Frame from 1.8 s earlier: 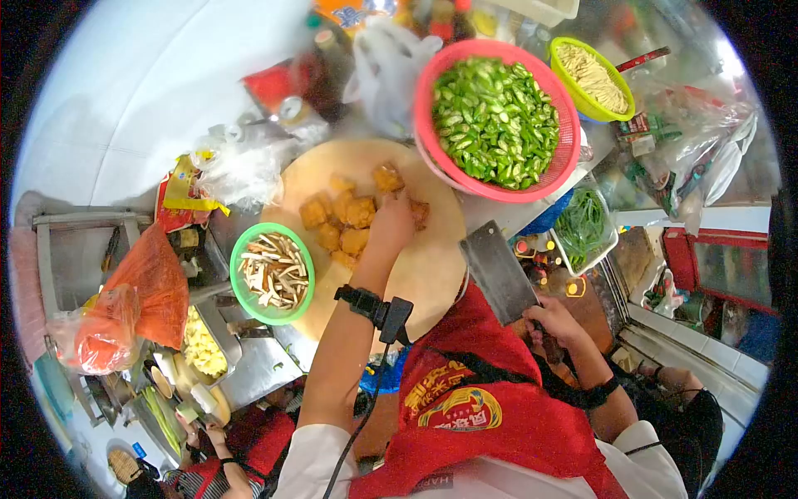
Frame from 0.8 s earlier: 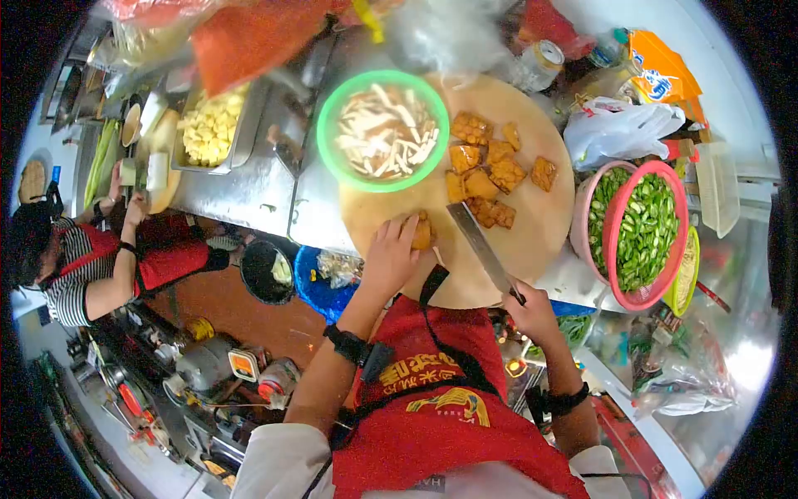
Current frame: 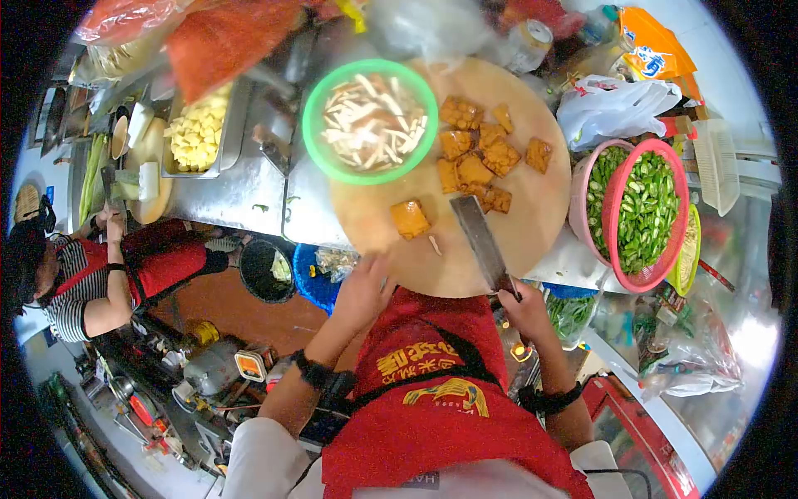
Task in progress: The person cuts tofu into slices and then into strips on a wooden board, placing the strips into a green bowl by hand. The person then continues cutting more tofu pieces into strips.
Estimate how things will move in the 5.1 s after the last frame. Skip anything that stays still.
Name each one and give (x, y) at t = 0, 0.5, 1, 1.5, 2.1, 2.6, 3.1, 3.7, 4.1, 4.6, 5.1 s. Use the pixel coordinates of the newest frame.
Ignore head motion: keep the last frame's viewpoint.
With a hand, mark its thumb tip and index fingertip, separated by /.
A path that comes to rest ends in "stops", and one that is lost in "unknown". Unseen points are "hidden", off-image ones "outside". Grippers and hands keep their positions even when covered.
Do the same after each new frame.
steel cleaver with dark handle: (483, 245) (471, 239) (474, 239) (478, 238) (472, 246) (471, 249) (460, 236) (465, 251) (461, 250) (452, 236) (459, 239)
brown tofu square: (410, 222) (425, 223) (443, 232) (437, 207) (442, 220) (444, 224) (441, 226) (439, 224) stops
dimpled brown tofu square: (409, 217) (422, 218) (416, 211) (398, 192) stops
left hand: (393, 280)/(388, 252) (424, 238)/(418, 207) (434, 244)/(431, 221) (432, 224)/(428, 202) (440, 234)/(440, 216) (437, 229)/(440, 216) (436, 230)/(433, 220) (433, 234)/(434, 222) (432, 237)/(434, 229) (429, 246)/(434, 229) (429, 247)/(434, 231)
right hand: (502, 294)/(500, 282) (489, 289)/(490, 273) (493, 288)/(492, 273) (494, 288)/(494, 272) (495, 290)/(491, 276) (492, 294)/(489, 285) (481, 276)/(476, 268) (488, 295)/(484, 279) (482, 296)/(481, 282) (479, 278)/(472, 268) (482, 282)/(479, 276)

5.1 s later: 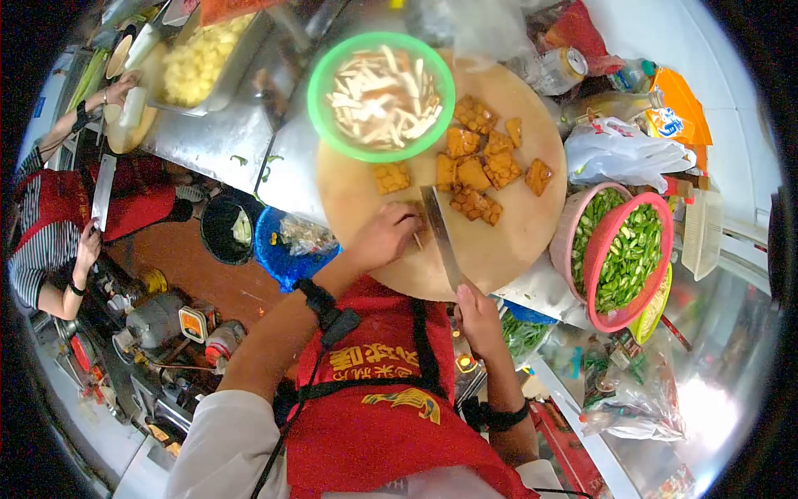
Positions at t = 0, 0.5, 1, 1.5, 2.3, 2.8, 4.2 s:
steel cleaver with dark handle: (441, 240) (442, 252) (434, 241) (431, 237) (430, 252) (424, 274) (435, 249)
dimpled brown tofu square: (391, 177) (391, 177) (391, 177) (391, 177) (391, 177) (395, 178) (409, 216)
left hand: (408, 241)/(417, 226) (392, 249)/(396, 237) (402, 228)/(409, 214) (405, 225)/(406, 215) (406, 226)/(407, 216) (393, 190)/(385, 163) (401, 226)/(403, 212)
right hand: (457, 290)/(452, 282) (461, 303)/(456, 286) (450, 289)/(449, 273) (448, 287)/(443, 274) (449, 303)/(444, 288) (455, 321)/(448, 308) (456, 299)/(450, 284)

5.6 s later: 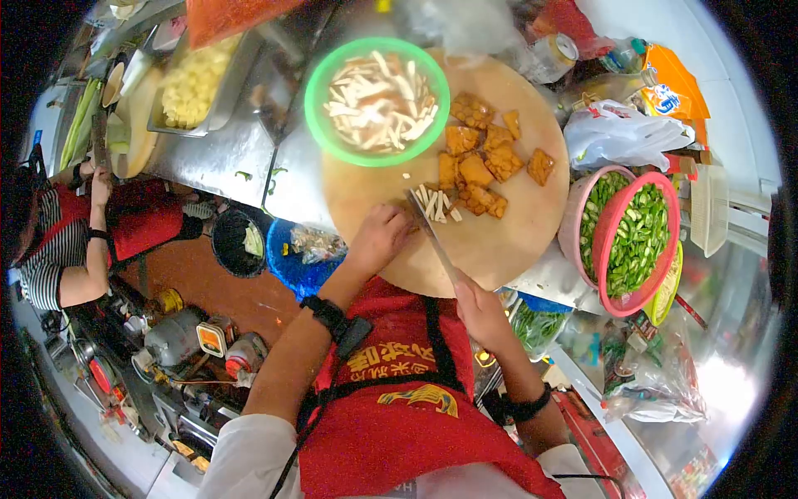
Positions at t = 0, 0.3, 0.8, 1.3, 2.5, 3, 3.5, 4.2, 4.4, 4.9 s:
steel cleaver with dark handle: (433, 238) (424, 230) (432, 253) (420, 243) (414, 235) (414, 233) (442, 266) (500, 278) (493, 259) (463, 252)
dimpled brown tofu square: (411, 222) (407, 221) (407, 224) (401, 224) (395, 227) (397, 225) hidden hidden hidden hidden
bunch of tofu strips: (435, 205) (435, 205) (435, 205) (435, 205) (435, 205) (435, 205) (446, 229) (450, 219) (448, 228) (450, 218)
left hand: (406, 231)/(405, 222) (403, 233)/(403, 225) (402, 234)/(405, 225) (399, 235)/(401, 226) (392, 232)/(392, 223) (389, 233)/(391, 222) (414, 246)/(412, 217) (449, 237)/(453, 200) (439, 237)/(447, 204) (452, 230)/(445, 194)
right hand: (459, 286)/(453, 269) (450, 278)/(445, 266) (459, 300)/(452, 279) (444, 288)/(442, 272) (438, 282)/(435, 272) (444, 279)/(438, 268) (463, 312)/(464, 291) (511, 319)/(503, 329) (502, 302)/(495, 316) (456, 303)/(453, 313)

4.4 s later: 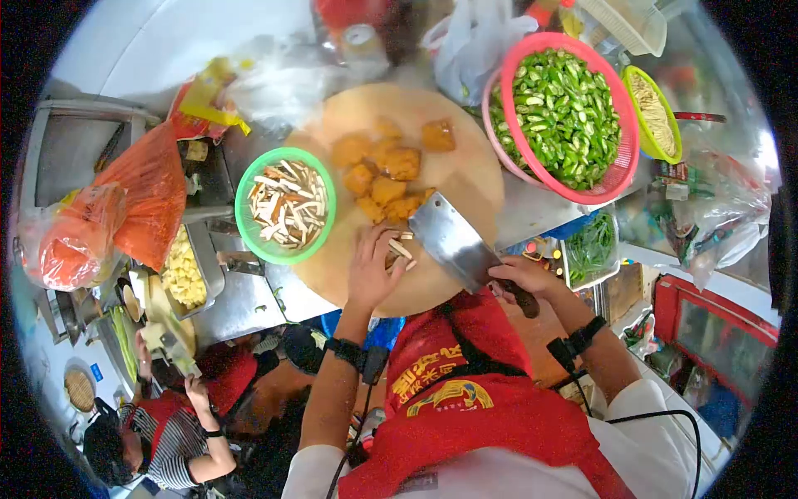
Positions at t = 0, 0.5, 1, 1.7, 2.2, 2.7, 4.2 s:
steel cleaver with dark handle: (456, 243) (430, 256) (368, 270) (494, 230) (489, 245) (491, 245) (436, 259)
bunch of tofu strips: (399, 249) (393, 243) (330, 252) hidden hidden hidden hidden
brown tofu square: hidden hidden (378, 194) (378, 194) (380, 194) (392, 214) (374, 254)
left hand: (401, 261)/(384, 233) (406, 248)/(377, 228) (334, 247)/(315, 233) (385, 232)/(375, 217) (387, 203)/(370, 190) (393, 223)/(383, 200) (384, 263)/(367, 244)
right hand: (491, 271)/(495, 286) (452, 300)/(458, 308) (403, 316)/(410, 318) (518, 277)/(522, 286) (513, 299)/(509, 279) (514, 294)/(509, 274) (475, 296)/(468, 277)

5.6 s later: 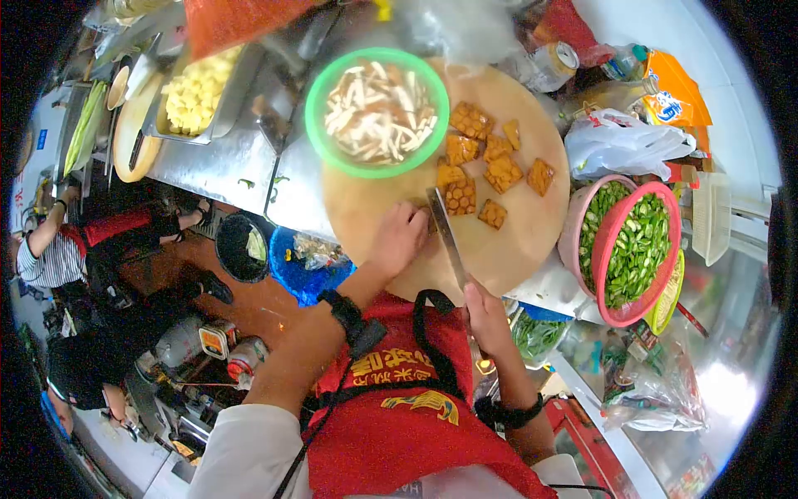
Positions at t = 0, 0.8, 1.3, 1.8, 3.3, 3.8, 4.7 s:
steel cleaver with dark handle: (448, 238) (445, 243) (442, 251) (435, 243) (435, 254) stops
brown tofu square: (425, 221) (421, 224) (420, 219) (415, 220) (410, 225) stops
left hand: (421, 231)/(422, 219) (417, 232)/(416, 225) (420, 234)/(419, 225) (416, 239)/(416, 229) (402, 237)/(401, 227) stops
right hand: (470, 288)/(464, 274) (467, 292)/(459, 298) (464, 299)/(460, 284) (455, 288)/(448, 281) (457, 307)/(454, 294) (462, 300)/(456, 301) (463, 304)/(454, 306)

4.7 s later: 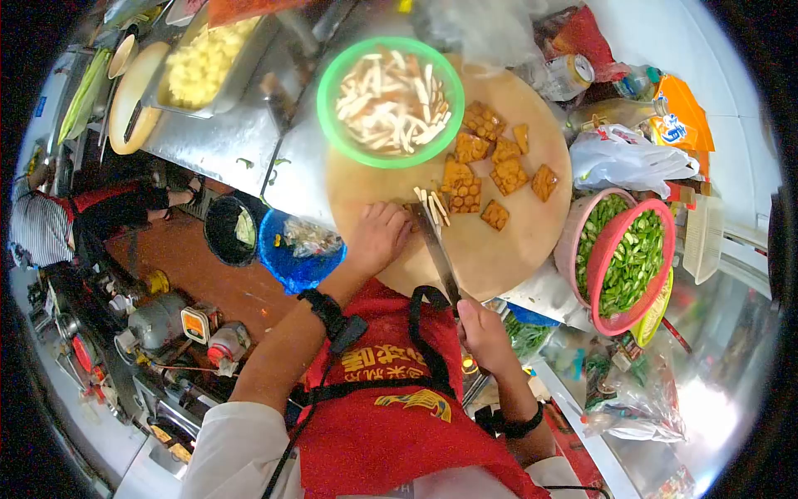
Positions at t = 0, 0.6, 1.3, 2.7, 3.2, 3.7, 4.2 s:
steel cleaver with dark handle: (438, 253) (446, 239) (454, 249) (420, 234) (462, 273) (471, 294) (474, 256)
bunch of tofu strips: (431, 207) (431, 207) (431, 207) (431, 207) (443, 219) stops
left hand: (407, 226)/(405, 220) (406, 233)/(411, 219) (406, 232)/(420, 214) (399, 235)/(402, 225) (456, 278)/(466, 240) (451, 234)/(456, 205) (452, 230)/(442, 193)
right hand: (462, 302)/(452, 303) (466, 283)/(457, 298) (474, 297)/(461, 299) (441, 282)/(438, 271) (466, 319)/(477, 294) (502, 348)/(501, 332) (478, 304)/(476, 309)

